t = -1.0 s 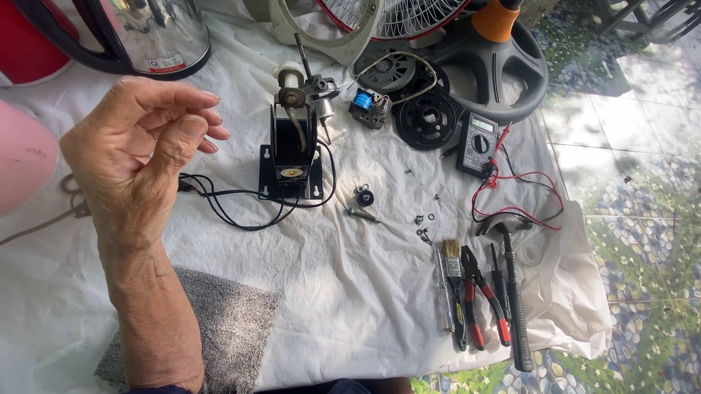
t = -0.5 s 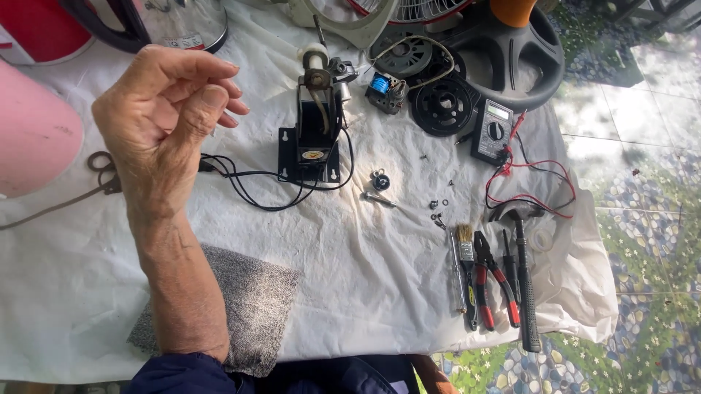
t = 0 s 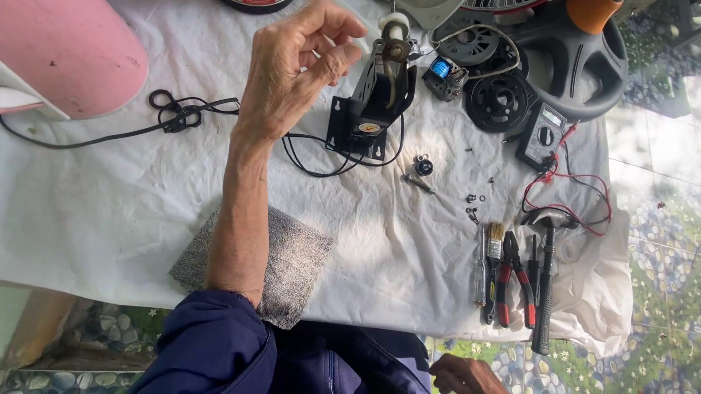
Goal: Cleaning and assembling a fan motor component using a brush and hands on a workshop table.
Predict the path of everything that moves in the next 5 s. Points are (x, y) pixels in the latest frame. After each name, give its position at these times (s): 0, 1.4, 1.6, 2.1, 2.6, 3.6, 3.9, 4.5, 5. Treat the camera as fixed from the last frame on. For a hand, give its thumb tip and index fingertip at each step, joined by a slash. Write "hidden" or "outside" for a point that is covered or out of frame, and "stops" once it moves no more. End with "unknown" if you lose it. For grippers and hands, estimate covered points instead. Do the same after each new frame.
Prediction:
black fan mount base with switch and cord: (372, 112) (372, 106) (372, 108) (374, 110) (368, 110) (347, 98) stops
metal U-bracket with white collar: (392, 48) (494, 92) (477, 124) stops
left hand: (361, 47)/(362, 38) (361, 46)/(360, 32) (368, 53)/(363, 43) (378, 82)/(370, 61) (383, 87)/(375, 61) (367, 98)/(358, 41) stops
right hand: (435, 373)/(430, 376) (485, 96)/(516, 66) (473, 122)/(493, 109) (420, 116)/(431, 76) (373, 115)/(397, 64) (410, 95)/(416, 92) (405, 96)/(410, 96) (513, 120)/(512, 116) (480, 83)/(489, 71)

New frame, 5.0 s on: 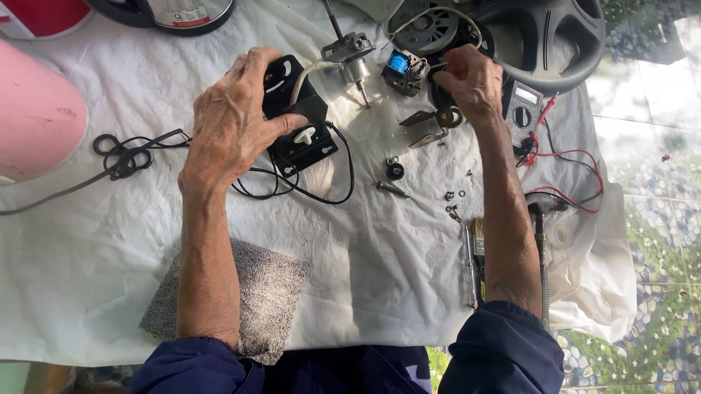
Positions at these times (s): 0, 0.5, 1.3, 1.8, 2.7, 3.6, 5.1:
black fan mount base with switch and cord: (296, 115) (267, 109) (264, 109) (259, 111) (265, 107) (272, 108) (267, 100)
silver motor housing with shaft: (349, 56) (349, 56) (293, 32) stops
motor stator with blue coil: (404, 71) (404, 71) (404, 71) (404, 71) (344, 51) (338, 48) (338, 48)
round black motor cover: (449, 94) (449, 94) (449, 94) (449, 94) (449, 94) (463, 84) (427, 44)
left hand: (306, 121)/(276, 60) (277, 112)/(242, 57) (279, 114)/(244, 60) (276, 113)/(240, 57) (281, 114)/(247, 59) (281, 117)/(249, 60) (277, 111)/(246, 54)
right hand: (436, 74)/(444, 59) (363, 83)/(375, 28) (283, 42)/outside (342, 55)/(354, 7) (350, 74)/(365, 47) (458, 61)/(496, 27) (458, 23)/(465, 26)

